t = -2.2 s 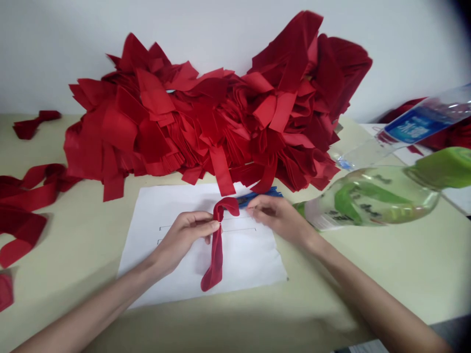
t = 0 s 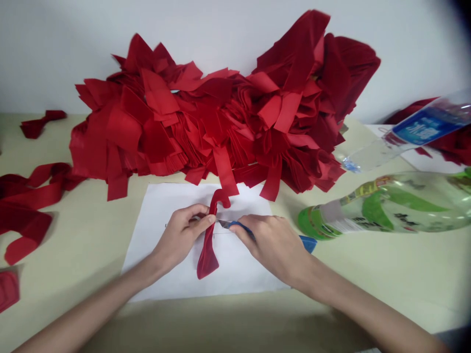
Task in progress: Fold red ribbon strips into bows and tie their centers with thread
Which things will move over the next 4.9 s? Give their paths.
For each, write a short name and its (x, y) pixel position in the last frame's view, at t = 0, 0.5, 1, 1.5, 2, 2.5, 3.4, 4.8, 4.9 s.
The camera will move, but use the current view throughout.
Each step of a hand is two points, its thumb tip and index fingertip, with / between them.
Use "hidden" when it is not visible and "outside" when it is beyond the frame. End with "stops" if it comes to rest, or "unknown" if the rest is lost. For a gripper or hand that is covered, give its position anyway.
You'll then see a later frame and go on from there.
red ribbon bow tied with thread: (210, 235) (202, 230) (218, 232) (226, 244) (228, 237) (225, 233) (221, 239) (227, 223) (224, 223)
blue utility knife: (254, 233) (273, 215) (261, 213) (265, 226) (269, 223) (290, 241) (289, 236) (280, 202) (280, 202)
left hand: (216, 216)/(212, 226) (214, 207)/(210, 219) (221, 211)/(223, 224) (232, 227)/(234, 235) (229, 225)/(232, 231) (232, 228)/(235, 224) (228, 218)/(227, 233) (198, 229)/(201, 223) (192, 226)/(194, 219)
right hand: (232, 224)/(241, 231) (254, 211)/(253, 215) (244, 212)/(251, 216) (236, 222)/(237, 231) (234, 222)/(236, 232) (232, 220)/(232, 228) (229, 226)/(233, 231) (254, 207)/(255, 206) (255, 209)/(257, 210)

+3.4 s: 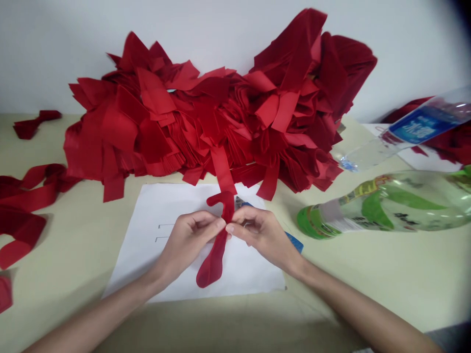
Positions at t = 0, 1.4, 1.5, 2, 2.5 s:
red ribbon bow tied with thread: (219, 240) (225, 224) (222, 224) (213, 230) (212, 233)
blue utility knife: (287, 236) (279, 201) stops
left hand: (226, 218)/(225, 233) (196, 230)/(199, 224) (190, 227)/(191, 219) (172, 216)/(174, 219) (164, 240)/(173, 224)
right hand: (227, 226)/(231, 232) (253, 207)/(253, 206) (253, 209)/(255, 210) (247, 224)/(255, 227) (254, 223)/(259, 229)

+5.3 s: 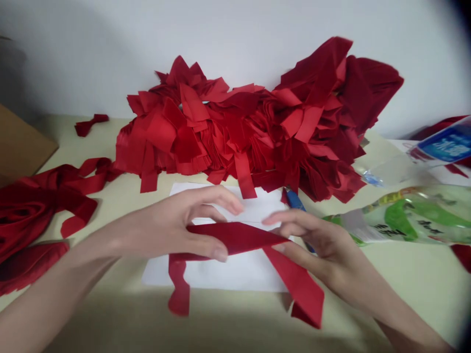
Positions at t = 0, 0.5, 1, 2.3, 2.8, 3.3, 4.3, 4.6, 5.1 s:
flat red ribbon strip: (239, 238) (258, 250) (266, 243) (237, 263) (226, 225) (233, 212) (239, 210) (238, 210) (234, 212)
left hand: (225, 251)/(241, 222) (159, 216)/(159, 219) (193, 215)/(199, 215) (224, 258)/(237, 265) (177, 213)/(181, 214) (187, 207)/(186, 208) (187, 211)/(186, 210) (188, 210)/(188, 209) (186, 211)/(185, 213)

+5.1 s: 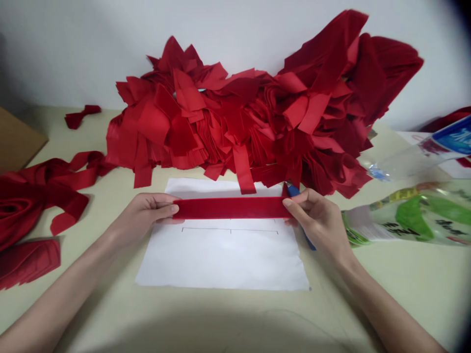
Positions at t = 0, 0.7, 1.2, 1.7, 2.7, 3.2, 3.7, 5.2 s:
flat red ribbon strip: (231, 208) (217, 217) (230, 247) (231, 229) (230, 235) (230, 229) (232, 228) (236, 229)
left hand: (181, 207)/(180, 209) (174, 205)/(175, 203) (236, 272)/(226, 270) (153, 210)/(150, 210) unknown
right hand: (284, 200)/(292, 209) (276, 210)/(279, 216) (226, 286)/(229, 272) (313, 211)/(310, 206) (319, 222)/(327, 202) (320, 220)/(329, 200) (304, 224)/(308, 205) (267, 235)/(263, 221)

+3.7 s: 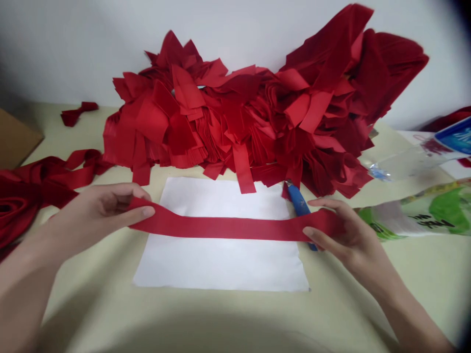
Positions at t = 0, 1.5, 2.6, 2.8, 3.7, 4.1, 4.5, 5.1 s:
right hand: (304, 224)/(309, 205) (266, 236)/(263, 221) (266, 236)/(262, 221) (270, 231)/(269, 215) (250, 243)/(237, 237) (272, 246)/(264, 238) (277, 240)/(272, 236) (277, 240)/(271, 236)

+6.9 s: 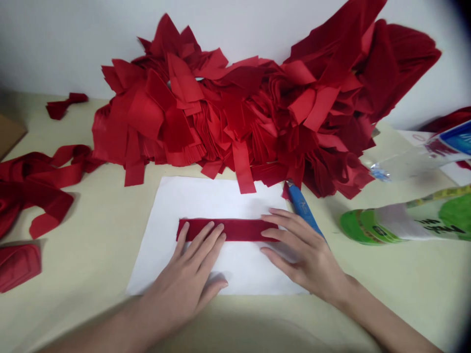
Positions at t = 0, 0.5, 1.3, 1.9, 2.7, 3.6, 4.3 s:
left hand: (225, 279)/(229, 236) (223, 277)/(225, 235) (224, 279)/(226, 236) (224, 277)/(225, 235) (223, 278)/(229, 236) (223, 279)/(229, 239) (221, 234)/(227, 243)
right hand: (266, 247)/(262, 235) (236, 241)/(228, 237) (282, 242)/(275, 235) (280, 244)/(271, 233) (278, 244)/(267, 233) (278, 245)/(270, 234) (238, 245)/(230, 242)

